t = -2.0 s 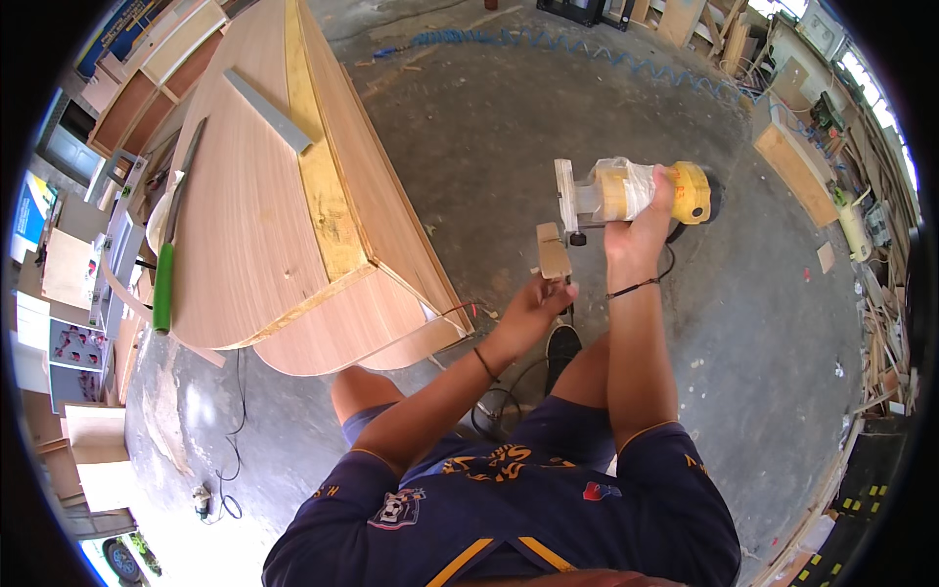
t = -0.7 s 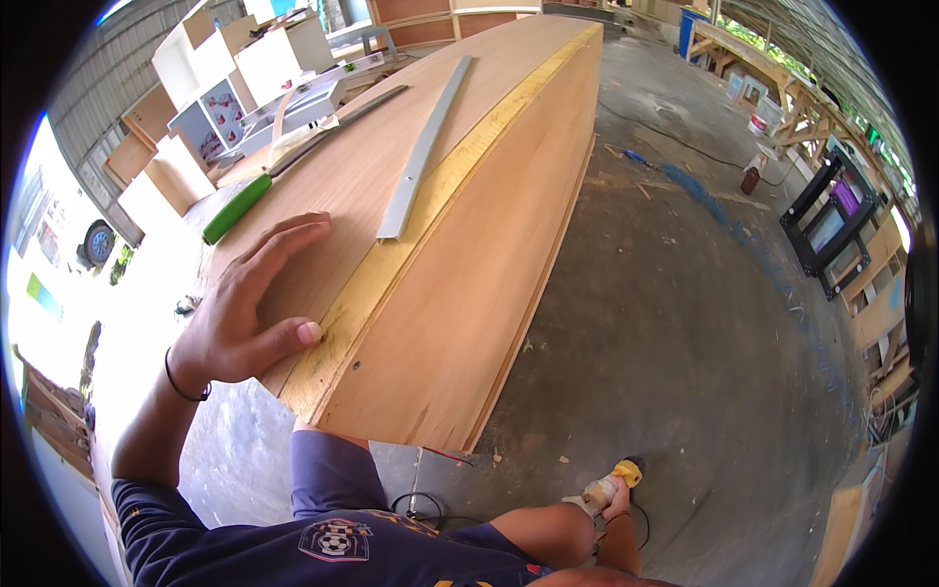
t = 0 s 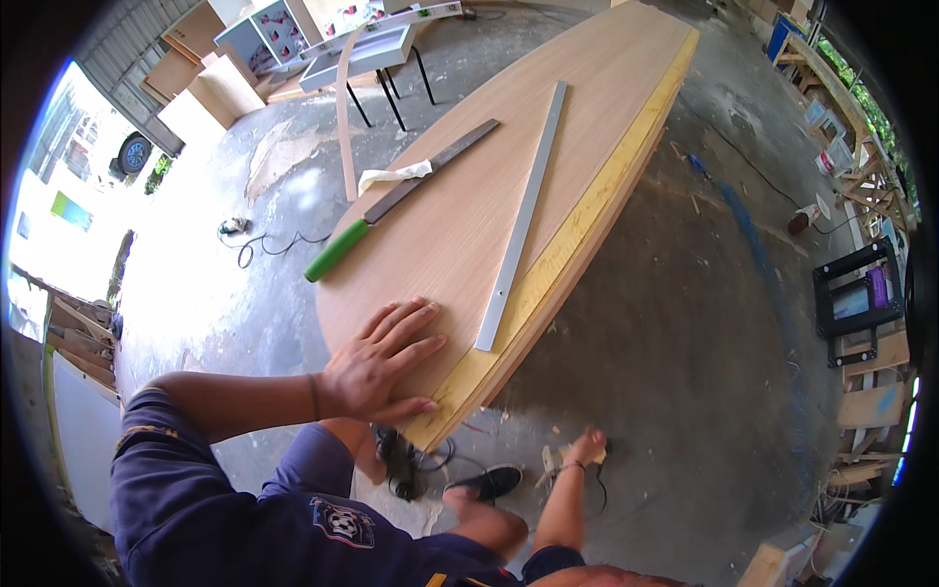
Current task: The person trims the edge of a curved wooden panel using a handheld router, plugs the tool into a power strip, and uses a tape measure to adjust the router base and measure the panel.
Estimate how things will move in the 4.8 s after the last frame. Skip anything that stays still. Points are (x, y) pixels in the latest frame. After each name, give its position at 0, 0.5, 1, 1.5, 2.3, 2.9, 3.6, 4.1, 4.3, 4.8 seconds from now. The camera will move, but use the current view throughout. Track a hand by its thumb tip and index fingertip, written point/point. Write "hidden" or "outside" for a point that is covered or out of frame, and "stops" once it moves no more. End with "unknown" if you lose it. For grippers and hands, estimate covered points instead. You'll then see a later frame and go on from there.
green-handled file: (396, 197) (417, 196) (311, 243) (278, 387) (290, 394) (296, 396) hidden hidden hidden hidden
long aluminium strip: (525, 210) (555, 169) (401, 170) (360, 382) (334, 371) (334, 371) hidden hidden hidden hidden
white rag: (393, 175) (393, 175) (354, 200) (325, 373) (336, 385) (336, 385) hidden hidden hidden hidden
left hand: (430, 405)/(439, 338) (369, 281)/(347, 248) (303, 320)/(298, 318) (292, 420)/(298, 433) (300, 433)/(303, 440) (278, 470)/(289, 476) (267, 216)/(271, 227) (357, 142)/(356, 146) (383, 103)/(382, 110) (468, 36)/(467, 44)
right hand: (588, 425)/(593, 430) (499, 294)/(519, 267) (358, 303)/(378, 280) (358, 413)/(372, 411) (350, 448)/(367, 441) (340, 437)/(363, 429) (346, 189)/(359, 191) (446, 77)/(455, 83) (487, 82)/(497, 88) (579, 18)/(578, 18)

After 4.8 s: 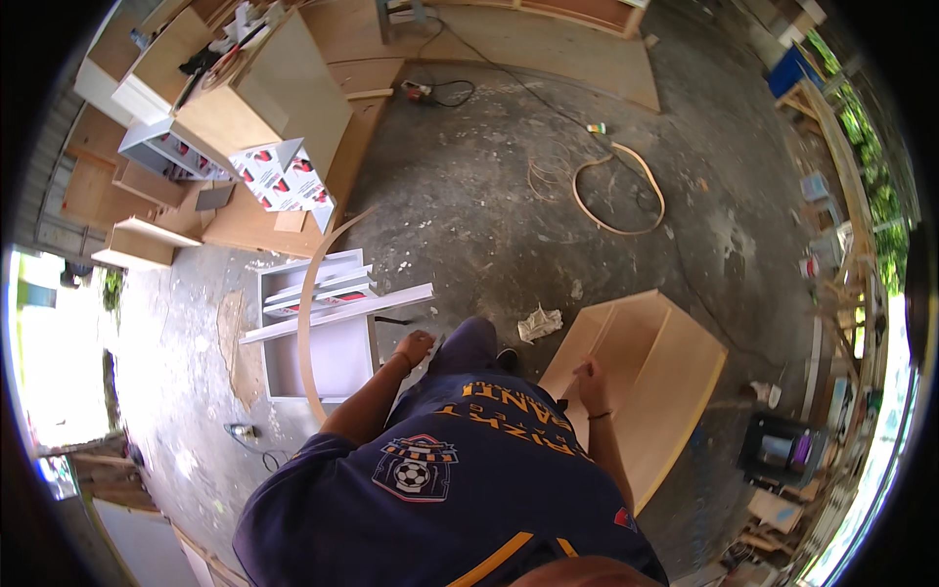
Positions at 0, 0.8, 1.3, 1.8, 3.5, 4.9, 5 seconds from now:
white four-socket power strip: (418, 88) (418, 88) (418, 88) (418, 88) (417, 76) (687, 82) (695, 77)
left hand: (432, 337)/(432, 337) (421, 183)/(424, 192) (420, 157)/(430, 171) (450, 90)/(436, 105) (415, 44)/(412, 59) (689, 34)/(682, 49) (696, 33)/(693, 49)
right hand: (579, 366)/(578, 357) (601, 220)/(606, 221) (477, 65)/(477, 69) (421, 99)/(426, 101) (427, 57)/(424, 62) (430, 47)/(423, 53) (432, 46)/(425, 53)

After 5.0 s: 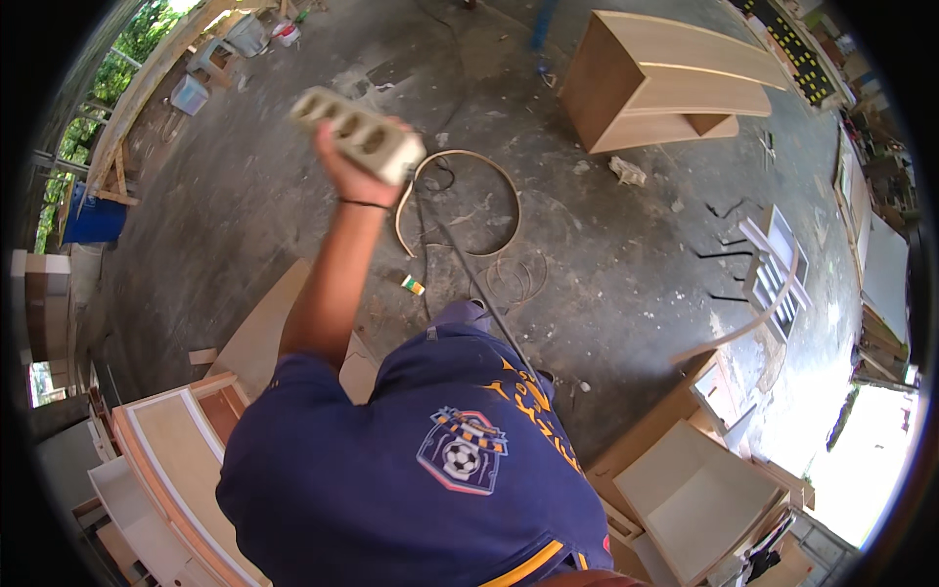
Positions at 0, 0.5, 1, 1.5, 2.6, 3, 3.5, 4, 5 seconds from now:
white four-socket power strip: (359, 134) (327, 145) (333, 74) outside outside outside outside outside (745, 9)
left hand: (327, 127)/(379, 117) (306, 112)/(335, 100) (342, 21)/(353, 22) outside outside outside outside outside (758, 1)/(756, 7)
right hand: (568, 473)/(580, 469) (659, 275)/(665, 264) (689, 60)/(705, 56) outside outside outside outside outside (705, 10)/(705, 15)

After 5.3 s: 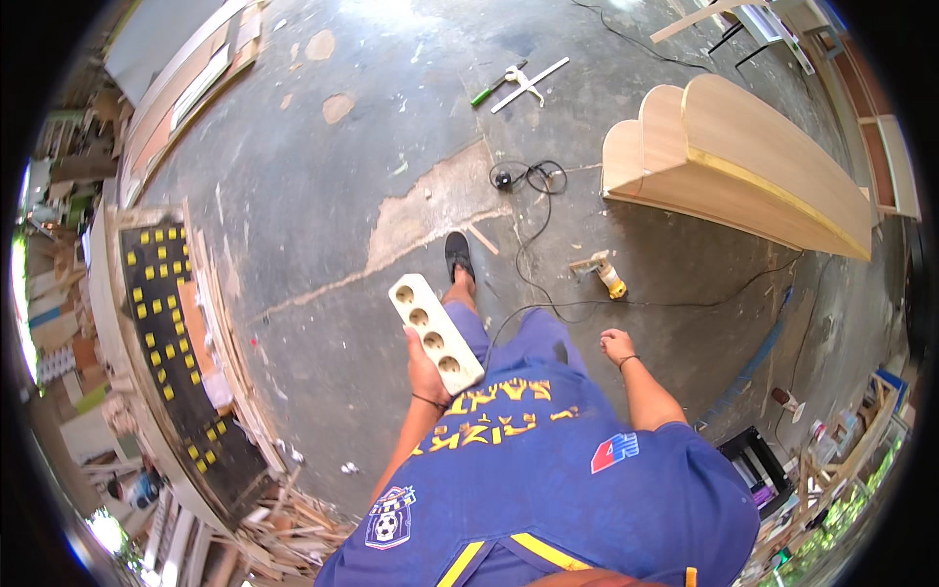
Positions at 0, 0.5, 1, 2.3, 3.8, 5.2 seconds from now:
white four-socket power strip: (436, 333) (457, 356) (449, 362) (417, 150) (465, 345) (475, 417)
black plug with cord: (544, 176) (544, 176) (544, 176) (518, 303) (588, 465) (475, 415)
left hand: (404, 328)/(435, 320) (439, 356)/(456, 376) (421, 363)/(440, 383) (390, 130)/(440, 150) (450, 341)/(464, 340) (462, 453)/(479, 390)
right hand: (601, 336)/(598, 334) (552, 204)/(555, 203) (527, 217)/(529, 213) (559, 317)/(526, 333) (552, 489)/(562, 456) (456, 440)/(467, 445)

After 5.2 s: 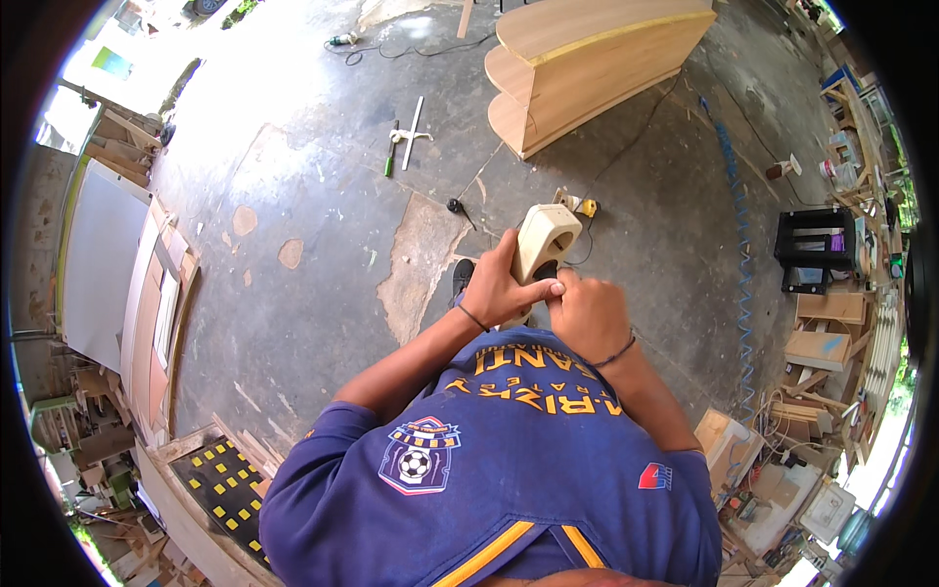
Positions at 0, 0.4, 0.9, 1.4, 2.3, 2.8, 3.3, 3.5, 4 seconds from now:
yellow handheld router with edge guide: (580, 205) (580, 205) (580, 205) (580, 205) (580, 205) (579, 203) (579, 187) (585, 167) (596, 49)
white four-socket power strip: (541, 252) (546, 256) (686, 398) (721, 498) (544, 305) (524, 284) (524, 284) (524, 284) hidden
black plug with cord: (547, 271) (561, 269) hidden hidden (548, 307) hidden hidden hidden hidden
left hand: (560, 283)/(529, 242) (559, 281)/(536, 250) (453, 279)/(437, 266) (430, 229)/(419, 225) (422, 270)/(395, 242) unknown
right hand: (550, 291)/(562, 293) (558, 285)/(569, 281) (687, 402)/(692, 408) (716, 503)/(712, 510) (539, 305)/(541, 315) (562, 220)/(562, 234) (572, 215)/(564, 215) (579, 205)/(568, 201) (598, 118)/(581, 106)

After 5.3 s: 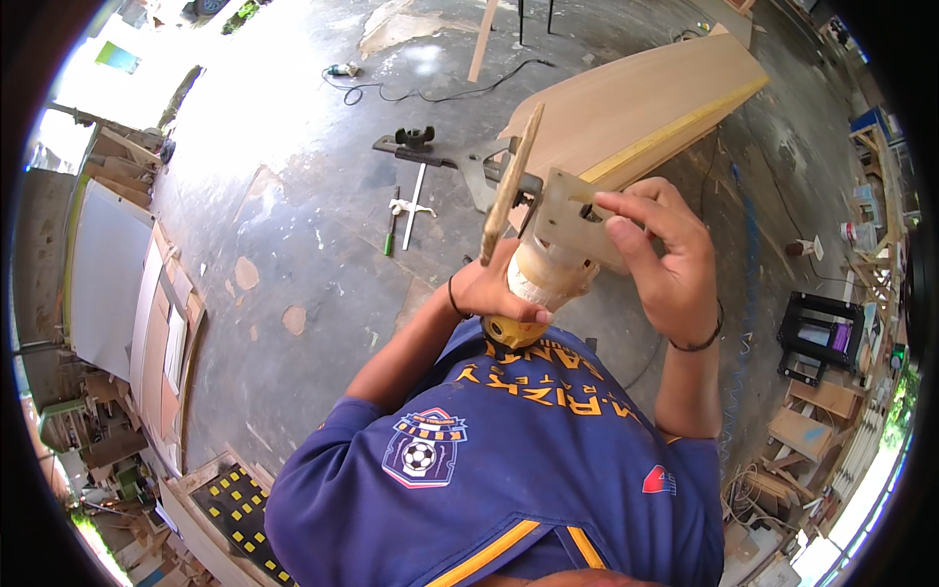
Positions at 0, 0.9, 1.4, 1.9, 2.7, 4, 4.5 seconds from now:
yellow handheld router with edge guide: (552, 261) (561, 224) (568, 212) (553, 239) (540, 257) (592, 374) (578, 389)
left hand: (547, 321)/(570, 265) (541, 312)/(564, 255) (540, 313)/(558, 254) (523, 334)/(539, 295) (535, 335)/(557, 277) (551, 388)/(572, 322) (539, 389)/(559, 320)
right hand: (617, 224)/(609, 203) (603, 203)/(605, 206) (603, 212)/(608, 209) (613, 240)/(610, 232) (588, 266)/(586, 254) (612, 367)/(616, 346) (595, 387)/(591, 374)

